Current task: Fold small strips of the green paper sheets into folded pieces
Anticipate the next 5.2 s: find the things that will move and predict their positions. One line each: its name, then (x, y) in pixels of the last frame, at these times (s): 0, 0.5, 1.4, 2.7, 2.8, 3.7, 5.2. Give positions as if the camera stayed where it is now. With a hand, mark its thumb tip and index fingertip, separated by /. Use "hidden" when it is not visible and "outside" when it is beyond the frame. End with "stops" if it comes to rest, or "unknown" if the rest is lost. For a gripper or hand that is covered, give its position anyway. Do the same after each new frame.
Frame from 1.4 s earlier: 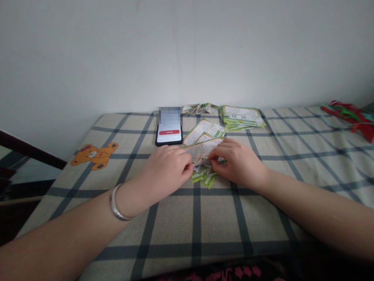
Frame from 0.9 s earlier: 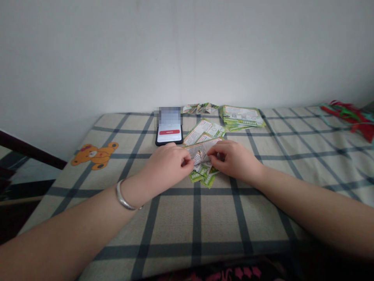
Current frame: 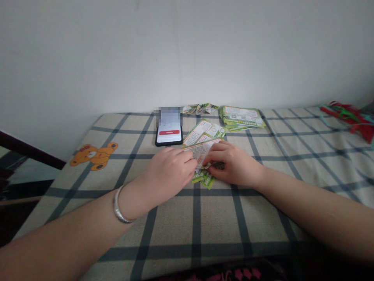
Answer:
left hand: (193, 169)/(189, 171) (196, 171)/(188, 174) (194, 160)/(187, 168) (192, 160)/(190, 162) (192, 159)/(191, 161) (191, 166)/(195, 166) (190, 170)/(194, 169)
right hand: (210, 167)/(204, 167) (208, 168)/(204, 169) (207, 160)/(209, 160) (204, 160)/(210, 162) (204, 160)/(210, 162) (207, 167)/(203, 167) (210, 166)/(205, 167)

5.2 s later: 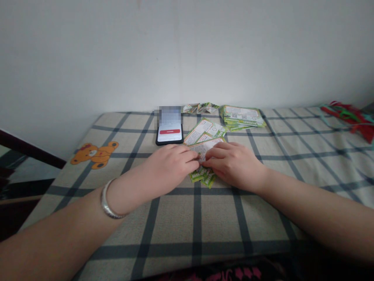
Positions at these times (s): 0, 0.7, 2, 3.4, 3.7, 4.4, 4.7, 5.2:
small folded printed paper: (201, 159) (201, 159) (202, 159) (203, 160) (204, 160) (202, 166) (202, 167) (204, 161)
left hand: (191, 168)/(195, 168) (188, 169)/(192, 168) (185, 170)/(193, 168) (194, 166)/(197, 163) (193, 165)/(200, 154) (197, 168)/(195, 162) (197, 164)/(194, 162) (200, 161)/(198, 164)
right hand: (211, 164)/(206, 166) (214, 165)/(210, 167) (219, 163)/(212, 166) (215, 163)/(212, 161) (213, 163)/(211, 162) (211, 164)/(209, 163) (212, 162)/(210, 160) (217, 155)/(212, 156)

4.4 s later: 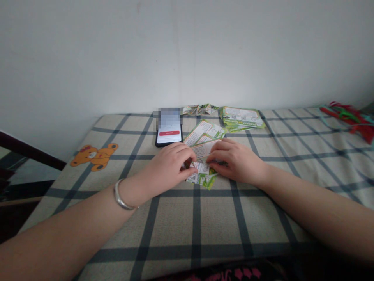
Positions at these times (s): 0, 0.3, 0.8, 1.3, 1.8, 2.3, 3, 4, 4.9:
small folded printed paper: (200, 167) (200, 169) (202, 163) (203, 167) (203, 168) (202, 166) (200, 163) (203, 159) (202, 159)
left hand: (196, 169)/(194, 163) (195, 166)/(193, 163) (198, 163)/(196, 166) (195, 168)/(196, 169) (194, 167)/(196, 168) (195, 170)/(198, 167) (195, 168)/(192, 167) (193, 164)/(192, 167) (191, 164)/(187, 169)
right hand: (210, 165)/(208, 164) (211, 163)/(208, 162) (215, 157)/(211, 157) (216, 167)/(205, 159) (215, 171)/(206, 165) (211, 171)/(207, 160) (211, 177)/(208, 162) (216, 165)/(214, 168) (210, 166)/(217, 170)

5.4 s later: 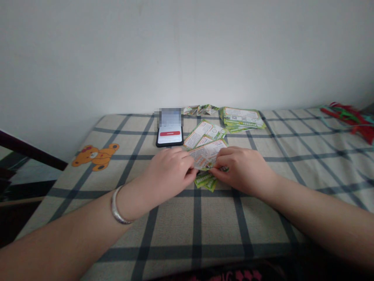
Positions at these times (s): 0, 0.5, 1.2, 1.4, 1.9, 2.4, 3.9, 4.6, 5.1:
left hand: (193, 168)/(188, 172) (195, 163)/(189, 167) (195, 161)/(187, 164) (195, 161)/(195, 161) (198, 165)/(196, 165) (196, 167)/(194, 166) (196, 172)/(195, 174) stops
right hand: (212, 168)/(221, 172) (211, 161)/(220, 167) (210, 160)/(216, 163) (211, 160)/(216, 164) (209, 163)/(208, 164) (208, 166)/(205, 166) (211, 171)/(209, 170) (214, 170)/(211, 171) (218, 168)/(213, 171)

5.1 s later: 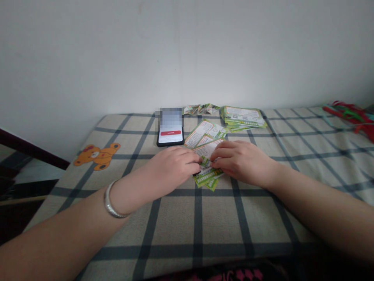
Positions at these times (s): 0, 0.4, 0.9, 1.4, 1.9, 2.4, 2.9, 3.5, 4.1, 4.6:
left hand: (195, 172)/(197, 171) (195, 170)/(199, 170) (193, 173)/(196, 172) (194, 174)/(200, 169) (197, 175)/(207, 167) (196, 175)/(207, 167) (193, 172)/(199, 172) (189, 171)/(192, 175) (194, 168)/(194, 170) (197, 169)/(198, 166)
right hand: (218, 166)/(214, 169) (223, 165)/(214, 169) (217, 163)/(213, 164) (216, 161)/(210, 161) (216, 161)/(212, 162) (219, 166)/(216, 167) (222, 166)/(215, 167) (221, 166)/(217, 167) (210, 165)/(208, 163) (211, 165)/(207, 165)

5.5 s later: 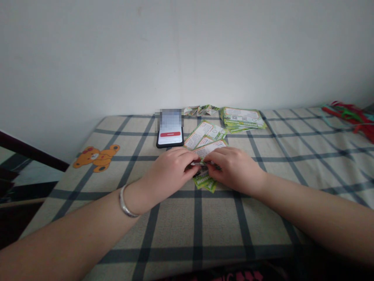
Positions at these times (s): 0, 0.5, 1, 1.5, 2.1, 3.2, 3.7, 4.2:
left hand: (197, 166)/(198, 163) (197, 163)/(198, 161) (196, 159)/(197, 160) (196, 159)/(200, 156) (199, 159)/(203, 153) (195, 162)/(200, 156) (195, 162)/(201, 159) (194, 164)/(201, 165)
right hand: (209, 165)/(208, 165) (212, 167)/(208, 168) (211, 167)/(209, 166) (209, 163)/(205, 159) (206, 161)/(206, 157) (208, 160)/(201, 157) (210, 161)/(201, 161) (208, 165)/(202, 164)

